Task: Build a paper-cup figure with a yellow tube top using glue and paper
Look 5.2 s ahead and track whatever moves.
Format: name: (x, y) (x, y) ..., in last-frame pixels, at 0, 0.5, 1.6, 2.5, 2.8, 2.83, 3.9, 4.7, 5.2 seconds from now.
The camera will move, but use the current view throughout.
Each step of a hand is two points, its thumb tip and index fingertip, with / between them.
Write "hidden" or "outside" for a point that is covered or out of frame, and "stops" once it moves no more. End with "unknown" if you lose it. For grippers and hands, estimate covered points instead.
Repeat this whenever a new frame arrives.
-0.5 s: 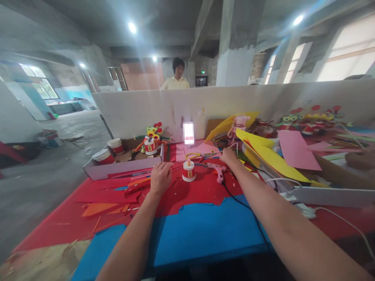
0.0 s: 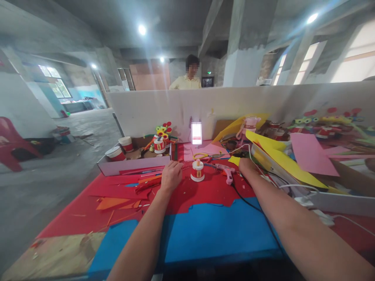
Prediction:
small yellow paper rectangle: (242, 162) (234, 159) (202, 173) (205, 198) (206, 197) (205, 198) (207, 193) (204, 196) (203, 194)
left hand: (179, 168)/(185, 167) (179, 170)/(185, 170) (198, 184)/(199, 182) (204, 196)/(204, 195) (204, 197)/(206, 198) (204, 197)/(206, 199) (208, 198)/(209, 198) (200, 192)/(201, 190) (200, 192)/(198, 191)

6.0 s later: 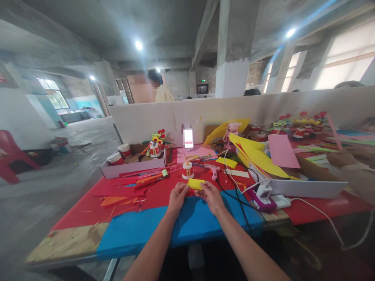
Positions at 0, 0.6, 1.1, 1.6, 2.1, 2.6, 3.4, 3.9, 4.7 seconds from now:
left hand: (190, 186)/(191, 188) (190, 186)/(193, 189) (189, 186)/(189, 190) (191, 187)/(192, 193) (192, 187)/(189, 198) (192, 187)/(191, 194) (191, 187)/(192, 193) (191, 188)/(190, 195) (193, 188)/(193, 191)

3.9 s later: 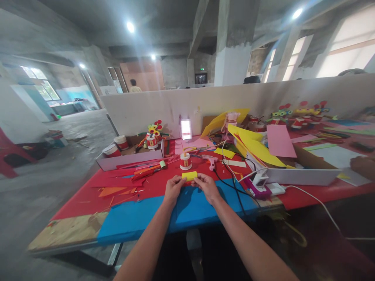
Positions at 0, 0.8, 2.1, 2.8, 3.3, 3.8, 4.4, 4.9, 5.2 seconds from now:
small yellow paper rectangle: (189, 176) (192, 176) (190, 175) (184, 174) (188, 181) (189, 185) (200, 168) (193, 169) (193, 168)
pink hot glue gun: (211, 160) (211, 160) (211, 160) (216, 161) (216, 171) stops
left hand: (188, 178)/(186, 185) (189, 178)/(190, 181) (187, 176)/(188, 177) (180, 175)/(181, 176) (184, 178)/(183, 183) (189, 181)/(191, 184) (190, 172)/(190, 168) (191, 175)/(192, 175) (191, 176)/(191, 176)
right hand: (194, 177)/(192, 177) (195, 175)/(194, 177) (198, 171)/(197, 171) (218, 166)/(216, 163) (220, 174)/(220, 171) (192, 181)/(193, 175) (203, 172)/(205, 168) (199, 174)/(199, 174) (206, 170)/(203, 172)

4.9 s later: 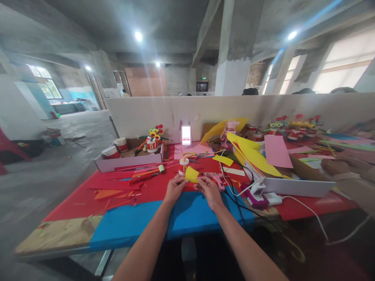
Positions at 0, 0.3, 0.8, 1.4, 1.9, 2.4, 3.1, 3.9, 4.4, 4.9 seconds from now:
small yellow paper rectangle: (192, 175) (192, 174) (197, 182) (193, 181) (199, 182) (197, 183) (194, 185) (194, 179) (194, 179) (201, 165)
red-handled scissors: (195, 156) (195, 156) (195, 156) (195, 156) (195, 156) (195, 156) (195, 156) (195, 156) (193, 150) (182, 158)
left hand: (190, 181)/(191, 181) (190, 181)/(190, 182) (193, 184)/(193, 188) (190, 182)/(191, 186) (195, 185)/(195, 193) (178, 176)/(178, 184) (192, 181)/(187, 189) (186, 154)/(187, 154) (183, 152)/(186, 150) (189, 164)/(187, 163)
right hand: (198, 180)/(198, 179) (205, 176)/(202, 178) (204, 180)/(199, 175) (200, 183)/(196, 181) (205, 167)/(204, 171) unknown

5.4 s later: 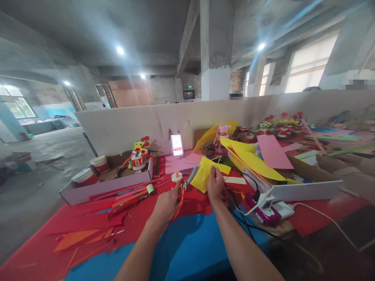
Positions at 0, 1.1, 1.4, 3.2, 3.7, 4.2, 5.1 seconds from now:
right hand: (213, 166)/(209, 173) (214, 168)/(206, 170) (216, 167)/(210, 175) (215, 169)/(207, 168) (210, 168)/(203, 173) (211, 168)/(206, 175) (206, 169)/(203, 177)

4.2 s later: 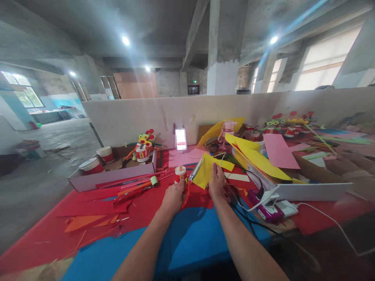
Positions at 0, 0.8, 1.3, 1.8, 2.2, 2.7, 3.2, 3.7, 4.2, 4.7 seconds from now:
small yellow paper rectangle: (204, 171) (201, 173) (199, 175) (199, 176) (196, 185) (188, 170) (194, 165) (191, 170) (204, 174) (210, 170)
red-handled scissors: (189, 181) (189, 180) (188, 179) (178, 173) (169, 167) (161, 168) (175, 172) (165, 167) (188, 175) (192, 181)
right hand: (215, 163)/(210, 170) (210, 164)/(206, 172) (209, 164)/(207, 174) (208, 164)/(204, 172) (197, 170)/(197, 177) (196, 171)/(192, 176) (197, 168)/(196, 177) (195, 170)/(195, 176) (207, 164)/(201, 164) (215, 162)/(210, 162)

